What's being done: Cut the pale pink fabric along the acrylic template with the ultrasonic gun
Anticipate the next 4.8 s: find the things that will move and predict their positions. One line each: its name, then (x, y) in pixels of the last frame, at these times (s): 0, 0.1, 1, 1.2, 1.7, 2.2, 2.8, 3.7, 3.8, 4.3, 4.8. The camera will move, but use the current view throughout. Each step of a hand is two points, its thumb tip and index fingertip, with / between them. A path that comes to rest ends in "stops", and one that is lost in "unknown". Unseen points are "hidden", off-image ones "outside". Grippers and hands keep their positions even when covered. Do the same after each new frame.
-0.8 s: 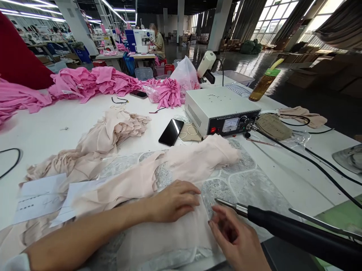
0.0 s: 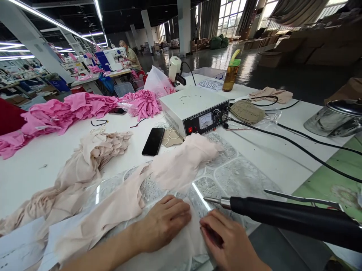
sheer pale pink fabric piece: (173, 250) (173, 249) (166, 243) (166, 242) (165, 243) (165, 242) (165, 246) (174, 245) (175, 245) stops
left hand: (185, 220)/(193, 220) (186, 216)/(193, 215) (193, 213)/(192, 216) (192, 214)/(192, 216) (192, 213)/(191, 218) (189, 211)/(193, 214) (186, 208)/(192, 212) (188, 209)/(195, 214) (189, 210)/(196, 214) (189, 216)/(197, 215) (191, 211)/(198, 212)
right hand: (207, 225)/(203, 231) (205, 224)/(202, 228) (205, 222)/(205, 227) (203, 221)/(203, 226) (203, 218)/(201, 226) (203, 219)/(200, 218) (207, 221)/(196, 221) (210, 223)/(198, 219) (210, 223)/(198, 219) (214, 223)/(201, 220) (213, 220)/(201, 219)

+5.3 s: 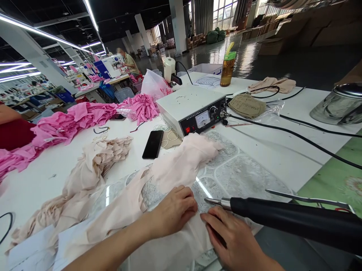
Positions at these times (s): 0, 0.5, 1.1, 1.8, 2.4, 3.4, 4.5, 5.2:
black ultrasonic cutting gun: (288, 217) (288, 217) (288, 217) (287, 213) (273, 210) (276, 210) (272, 214) (270, 215)
sheer pale pink fabric piece: (173, 250) (173, 250) (173, 251) (179, 248) (179, 248) (182, 246) stops
right hand: (213, 222)/(202, 221) (213, 223)/(202, 222) (214, 224)/(201, 222) (267, 200)/(258, 192) (258, 202)/(249, 197) (253, 201)/(248, 197) (255, 207)/(248, 201) (251, 207)/(245, 203)

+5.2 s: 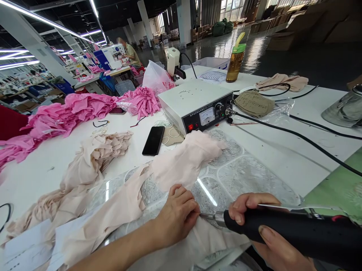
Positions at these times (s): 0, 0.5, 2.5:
black ultrasonic cutting gun: (284, 228) (284, 229) (322, 255)
sheer pale pink fabric piece: (182, 251) (183, 250) (188, 264)
left hand: (195, 207)/(196, 218) (195, 208)/(196, 219) outside/(188, 270)
right hand: (262, 217)/(254, 211) (257, 216)/(255, 213) (207, 268)/(190, 254)

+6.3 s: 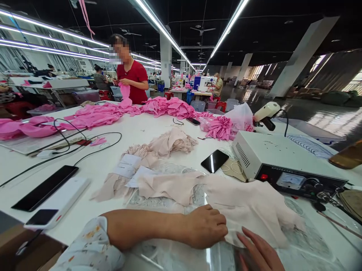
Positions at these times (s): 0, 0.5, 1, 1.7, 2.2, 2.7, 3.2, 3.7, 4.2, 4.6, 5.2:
sheer pale pink fabric piece: (229, 235) (189, 235) (181, 220) (214, 229) (209, 245) (218, 254) (223, 261) (229, 254) (216, 260) (219, 261) (214, 250)
left hand: (225, 242)/(215, 235) (163, 261)/(166, 239) (155, 200)/(159, 203) (205, 235)/(210, 228) (187, 253)/(183, 255) outside/(236, 269) (243, 254)/(246, 237) outside outside outside outside

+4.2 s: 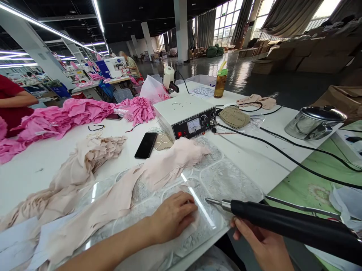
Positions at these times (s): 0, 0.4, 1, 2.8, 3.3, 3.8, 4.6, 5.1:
black ultrasonic cutting gun: (286, 222) (285, 217) (263, 205) (232, 226) (252, 210) (258, 204) (257, 201) (255, 200)
sheer pale pink fabric piece: (161, 245) (162, 245) (155, 241) (150, 254) (150, 254) (158, 245) (165, 238) (164, 240)
left hand: (193, 216)/(197, 213) (194, 215)/(196, 220) (183, 247)/(188, 240) (166, 259)/(174, 254) (166, 246)/(176, 244) (182, 214)/(190, 208) stops
right hand: (235, 218)/(234, 217) (253, 215)/(258, 194) (235, 194)/(237, 189) (225, 225)/(231, 215) (243, 204)/(244, 198) (255, 196)/(245, 191) (248, 192)/(242, 186) (242, 190)/(238, 186)

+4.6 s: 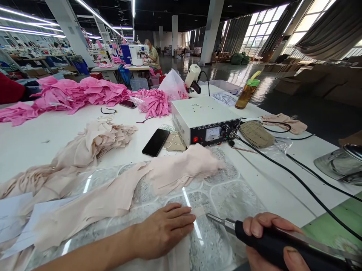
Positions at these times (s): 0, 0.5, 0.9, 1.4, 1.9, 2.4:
black ultrasonic cutting gun: (288, 248) (287, 248) (280, 241) (272, 235) (271, 232) (275, 236)
sheer pale pink fabric piece: (164, 257) (163, 259) (161, 261) (159, 264) (155, 266) (151, 255)
left hand: (186, 234)/(195, 228) (186, 233)/(195, 228) (186, 234)/(195, 229) (187, 235)/(193, 230) (188, 236)/(194, 230) outside/(181, 259)
right hand: (290, 241)/(277, 228) (281, 236)/(272, 226) (273, 230)/(269, 229) (265, 221)/(264, 220) (260, 217)/(263, 219) (259, 220)/(261, 219)

